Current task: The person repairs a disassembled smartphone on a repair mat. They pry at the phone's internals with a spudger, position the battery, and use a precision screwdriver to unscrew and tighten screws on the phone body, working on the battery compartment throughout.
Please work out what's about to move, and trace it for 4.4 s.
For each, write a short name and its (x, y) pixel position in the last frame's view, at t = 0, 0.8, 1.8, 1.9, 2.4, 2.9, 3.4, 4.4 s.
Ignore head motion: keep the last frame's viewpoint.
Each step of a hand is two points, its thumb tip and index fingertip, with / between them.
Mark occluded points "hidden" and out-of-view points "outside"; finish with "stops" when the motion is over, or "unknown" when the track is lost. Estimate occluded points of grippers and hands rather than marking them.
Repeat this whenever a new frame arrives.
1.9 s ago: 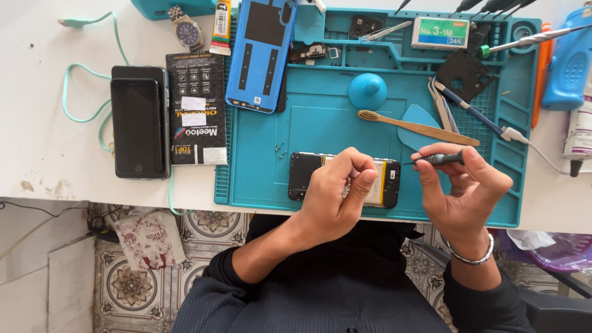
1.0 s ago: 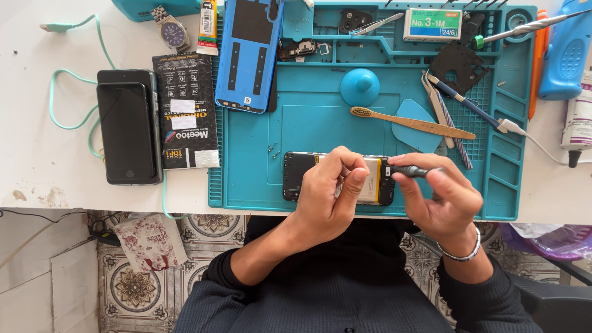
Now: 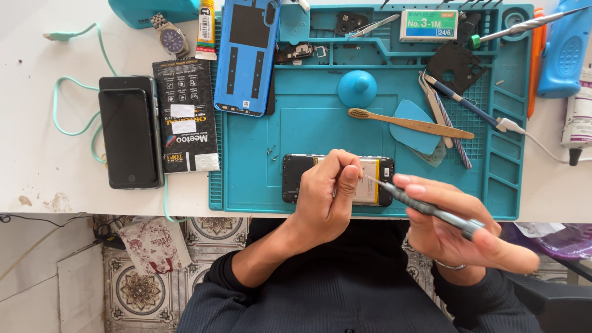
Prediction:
grey precision screwdriver: (424, 206) (421, 207) (437, 184) (437, 185) (438, 185) (432, 180) (429, 177) (432, 181)
left hand: (358, 166)/(357, 172) (364, 167)/(361, 170) (390, 192)/(390, 156) (391, 193)/(392, 155) (395, 197)/(391, 153) (395, 195)/(388, 154) (399, 196)/(391, 150) (396, 192)/(389, 146)
right hand: (411, 203)/(475, 218) (407, 199)/(462, 200) (429, 188)/(480, 179) (430, 188)/(480, 179) (429, 187)/(478, 180) (425, 181)/(472, 176) (423, 180)/(468, 173) (423, 184)/(465, 172)

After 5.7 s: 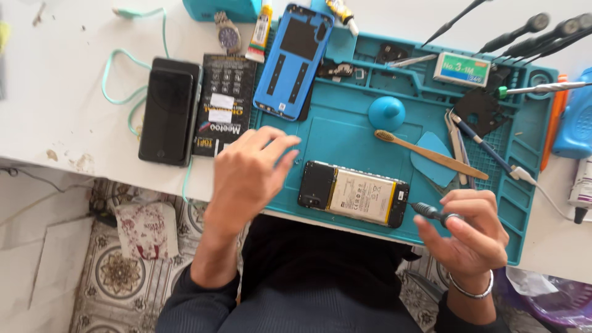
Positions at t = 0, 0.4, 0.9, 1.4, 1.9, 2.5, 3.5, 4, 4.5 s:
grey precision screwdriver: (435, 214) (435, 213) (433, 213) (433, 211) (449, 219) (452, 223) (433, 221) (458, 213) (439, 212)
left hand: (297, 155)/(298, 144) (292, 155)/(289, 152) (286, 149)/(277, 148) (370, 187)/(368, 188) (371, 193)/(366, 199) (375, 185)/(373, 191) (380, 188)/(373, 193) (384, 202)/(389, 174) (383, 206)/(389, 176)
right hand: (414, 214)/(454, 213) (423, 231)/(461, 214) (423, 219)/(458, 212) (417, 209)/(458, 211) (434, 223)/(502, 224) (446, 226)/(512, 242) (434, 227)/(489, 239) (452, 216)/(512, 223) (430, 215)/(478, 210)

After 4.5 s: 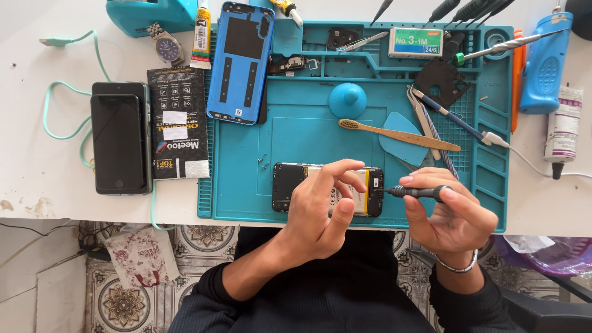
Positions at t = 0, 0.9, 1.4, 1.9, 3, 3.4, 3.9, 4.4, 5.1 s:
grey precision screwdriver: (415, 192) (399, 195) (399, 194) (402, 193) (405, 198) (411, 201) (351, 205) (348, 194) (346, 197)
left hand: (354, 198)/(358, 164) (191, 203)/(218, 197) (254, 151)/(253, 147) (271, 165)/(265, 160) (303, 179)/(297, 180) (297, 180)/(288, 184) (288, 169)/(287, 183) (285, 169)/(286, 181) (291, 173)/(289, 183)
right hand: (408, 196)/(452, 184) (393, 199)/(422, 191) (391, 207)/(418, 191) (391, 197)/(420, 187) (398, 203)/(442, 187) (402, 202)/(445, 192) (351, 210)/(406, 213) (346, 201)/(397, 201) (344, 200)/(392, 196)

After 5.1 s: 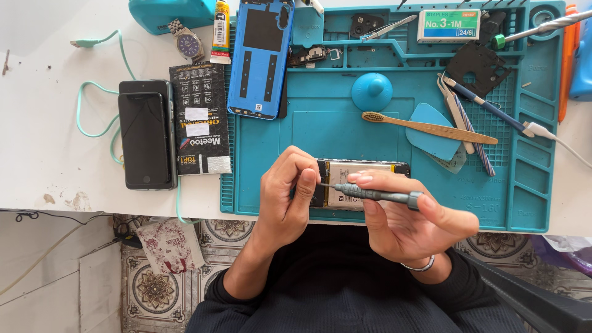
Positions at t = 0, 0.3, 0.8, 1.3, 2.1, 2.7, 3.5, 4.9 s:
grey precision screwdriver: (374, 194) (376, 192) (451, 198) (447, 213) (445, 205) (437, 208) (439, 205) (367, 190)
left hand: (316, 169)/(313, 179) (306, 168)/(314, 176) (324, 179)/(323, 180) (327, 177)/(326, 179) (328, 176)/(326, 179) (272, 171)/(278, 171) (285, 143)/(274, 149) (293, 164)/(307, 181)
right hand: (371, 197)/(425, 195) (377, 196)/(428, 193) (442, 202)/(507, 195) (425, 209)/(472, 219) (438, 207)/(470, 201) (424, 208)/(450, 211) (425, 213)/(454, 206) (369, 192)/(427, 193)

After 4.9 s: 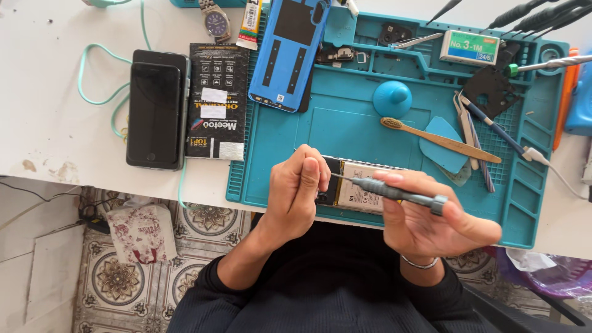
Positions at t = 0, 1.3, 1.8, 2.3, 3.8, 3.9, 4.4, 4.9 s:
grey precision screwdriver: (390, 191) (388, 192) (386, 189) (383, 172) (360, 167) (360, 166) (362, 166) (364, 164)
left hand: (316, 159)/(322, 178) (324, 161)/(326, 183) (330, 162)/(329, 183) (301, 154)/(322, 149) (293, 161)/(293, 140) (294, 163)/(292, 142) (298, 165)/(295, 155) (300, 150)/(294, 150)
right hand: (390, 194)/(452, 200) (390, 198)/(445, 194) (386, 194)/(441, 186) (382, 181)/(428, 174) (353, 183)/(377, 172) (350, 182)/(375, 168) (354, 181)/(380, 171) (354, 176)/(384, 163)

